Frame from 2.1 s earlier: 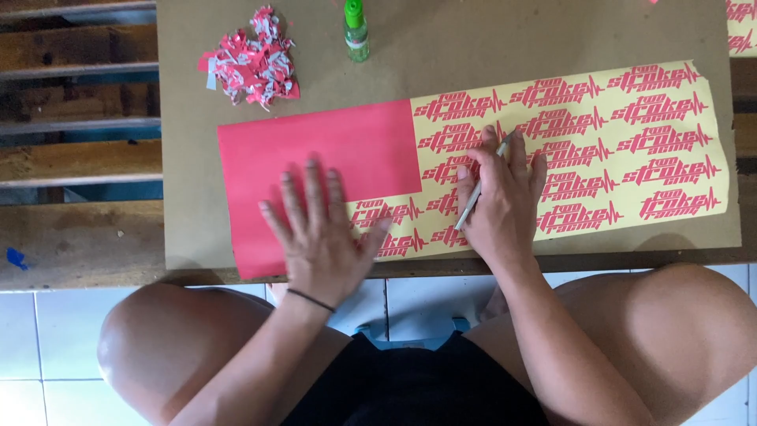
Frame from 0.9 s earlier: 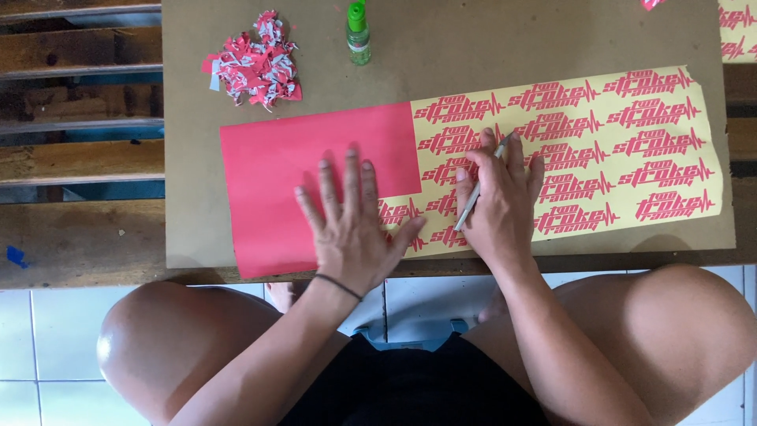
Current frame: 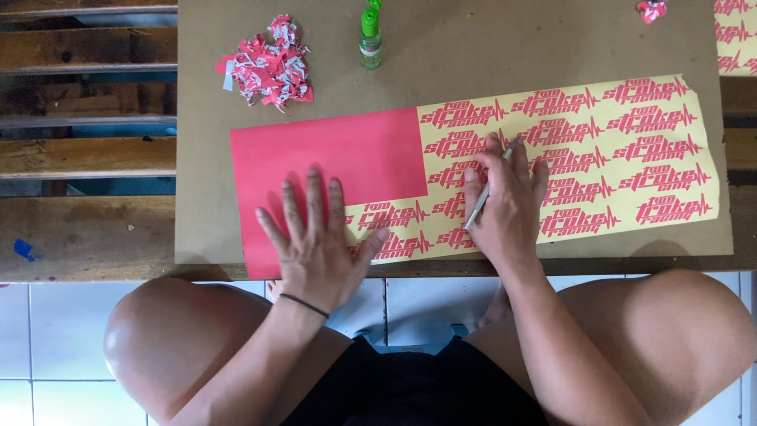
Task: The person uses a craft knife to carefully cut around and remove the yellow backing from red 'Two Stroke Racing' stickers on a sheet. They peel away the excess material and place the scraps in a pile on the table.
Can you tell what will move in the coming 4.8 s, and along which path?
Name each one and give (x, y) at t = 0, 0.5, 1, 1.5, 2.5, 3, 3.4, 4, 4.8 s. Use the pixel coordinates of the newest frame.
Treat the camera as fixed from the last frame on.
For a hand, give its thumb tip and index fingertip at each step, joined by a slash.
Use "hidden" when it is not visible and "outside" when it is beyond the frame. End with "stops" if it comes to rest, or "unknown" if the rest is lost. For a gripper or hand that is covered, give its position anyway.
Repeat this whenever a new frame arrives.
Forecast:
small green bottle: (370, 40) (370, 40) (374, 22) (369, 8) (362, 29) stops
left hand: (390, 229)/(336, 177) (377, 73)/(347, 34) (383, 34)/(376, 12) (378, 17)/outside (433, 192)/(382, 150) (453, 185)/(412, 145) (388, 168)/(351, 132) (400, 177)/(364, 133) (436, 209)/(409, 168)

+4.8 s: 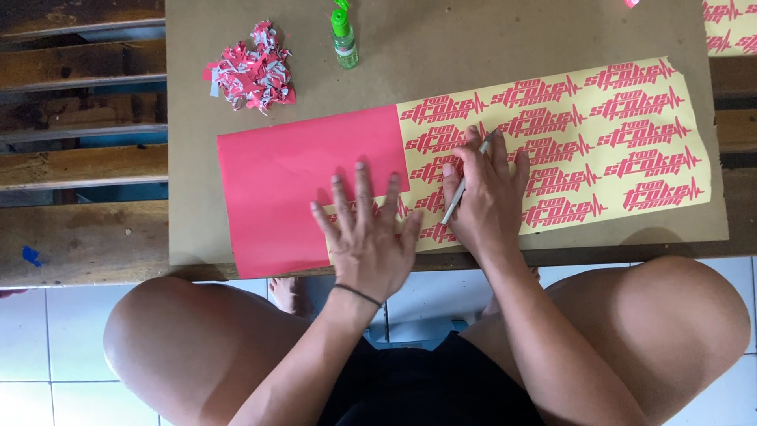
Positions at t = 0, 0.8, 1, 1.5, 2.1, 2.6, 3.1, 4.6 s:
silver craft knife: (465, 181) (464, 179) (463, 179) (463, 198) (458, 217) (448, 217) (446, 216) (431, 235)
left hand: (423, 212)/(396, 172) (441, 203)/(408, 164) (399, 221)/(366, 171) (401, 209)/(378, 166) (395, 211)/(387, 192) (394, 209)/(391, 194) (391, 205)/(391, 195) (386, 190)/(385, 192)
right hand: (446, 166)/(453, 153) (444, 164)/(453, 151) (444, 165)/(452, 151) (429, 183)/(414, 161) (424, 212)/(428, 208) (418, 208)/(418, 207) (411, 205)/(411, 206) (416, 209)/(410, 209)

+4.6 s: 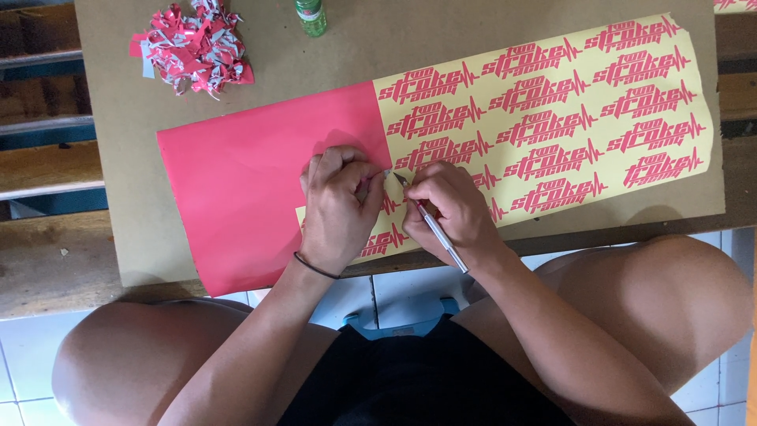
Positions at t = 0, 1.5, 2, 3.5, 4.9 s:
silver craft knife: (433, 224) (456, 206) (455, 211) (450, 221) (443, 220)
thin red and white vinyl strip: (381, 175) (373, 176) (378, 175) (381, 173) (364, 173)
left hand: (378, 177)/(377, 179) (364, 179)/(363, 181) (367, 179)/(367, 179) (361, 174)/(359, 175) (337, 168)/(340, 172)
right hand: (414, 196)/(409, 197) (428, 184)/(425, 172) (426, 186)/(425, 174) (414, 202)/(417, 197) (409, 201)/(409, 195)

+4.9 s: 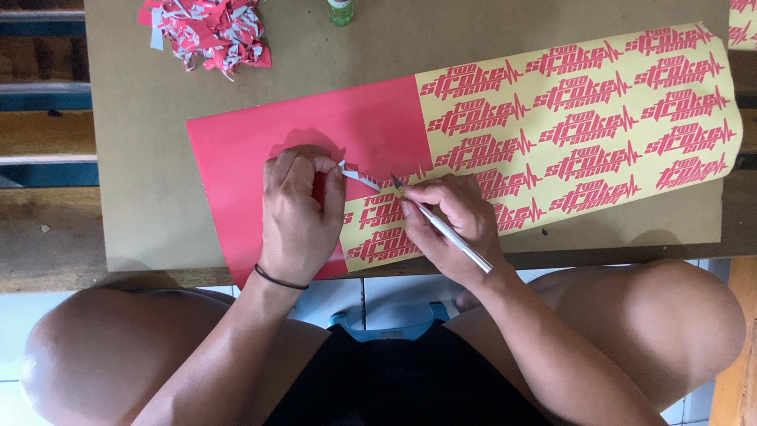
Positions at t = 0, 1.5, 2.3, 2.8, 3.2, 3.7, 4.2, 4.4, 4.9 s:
silver craft knife: (441, 225) (423, 228) (418, 227) (419, 228) (413, 227) (401, 232) (400, 231) (402, 231) (408, 232)
thin red and white vinyl strip: (358, 176) (346, 179) (337, 174) (333, 170) (332, 173) (322, 174) (318, 190) (315, 190) (301, 188)
left hand: (329, 170)/(333, 174) (323, 153)/(330, 158) (313, 147)/(321, 152) (307, 144)/(317, 149) (306, 141)/(313, 145) (287, 140)/(294, 141) (291, 139)/(298, 146) (283, 139)/(290, 147) (257, 137)/(266, 142)
right hand: (406, 205)/(406, 199) (387, 217)/(386, 213) (381, 213)/(379, 210) (382, 219)/(379, 212) (374, 215)/(371, 204) (363, 218)/(360, 213) (363, 220)/(359, 211) (366, 219)/(362, 210) (372, 218)/(370, 209)

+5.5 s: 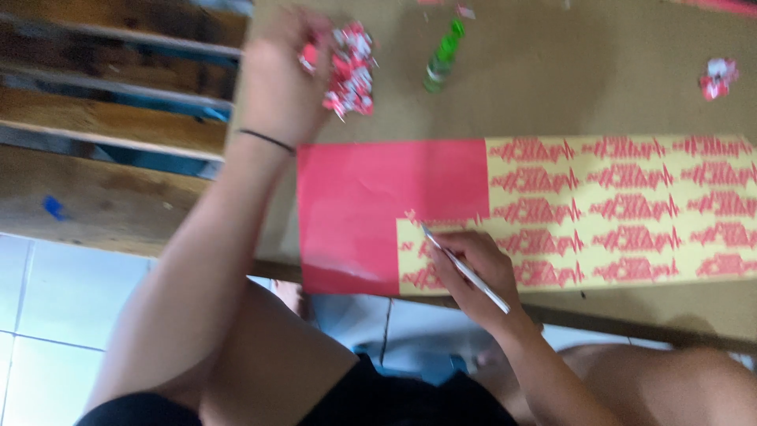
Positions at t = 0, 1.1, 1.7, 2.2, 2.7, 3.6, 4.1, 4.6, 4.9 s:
silver craft knife: (466, 270) (474, 286) (471, 287) (563, 272) (417, 129) (441, 133) (490, 103) (411, 135) (412, 149)
left hand: (323, 38)/(329, 38) (353, 87)/(354, 40) (276, 103)/(266, 90) (376, 91)/(355, 54) (371, 109)/(338, 30) (409, 121)/(397, 35) (415, 130)/(408, 46) (353, 50)/(369, 71) (373, 50)/(357, 90)
right hand: (436, 254)/(436, 243) (443, 272)/(443, 257) (441, 273)/(441, 258) (528, 242)/(515, 224) (369, 113)/(367, 114) (404, 135)/(406, 146) (448, 78)/(441, 86) (405, 116)/(408, 122) (398, 138)/(403, 138)

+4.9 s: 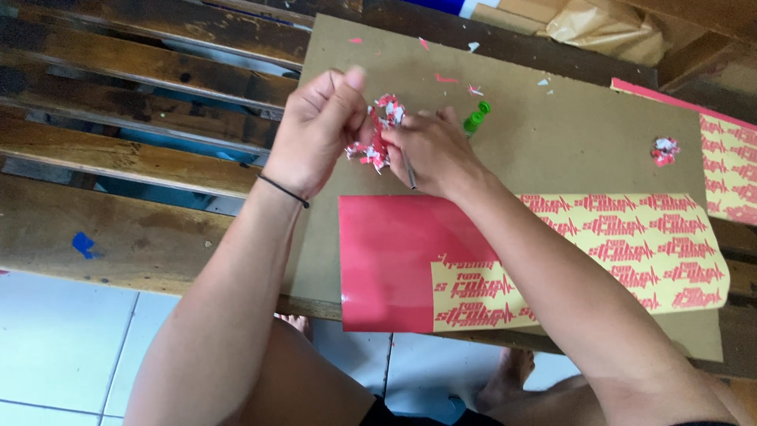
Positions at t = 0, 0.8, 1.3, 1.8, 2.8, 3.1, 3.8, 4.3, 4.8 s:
silver craft knife: (406, 160) (562, 222) (553, 238) (555, 237) (554, 229) (558, 225) (583, 211) (569, 221) (560, 230)
left hand: (360, 76)/(348, 115) (430, 195)/(429, 171) (482, 224)/(483, 204) (488, 216)/(489, 204) (487, 218)/(486, 203) (482, 207)/(482, 202) (491, 208)/(492, 200) stops
right hand: (391, 151)/(395, 150) (531, 206)/(534, 190) (516, 224)/(520, 219) (525, 222)/(527, 219) (522, 216)/(521, 211) (525, 216)/(523, 210) (543, 195)/(543, 182) (534, 208)/(533, 199) (525, 214)/(528, 205)

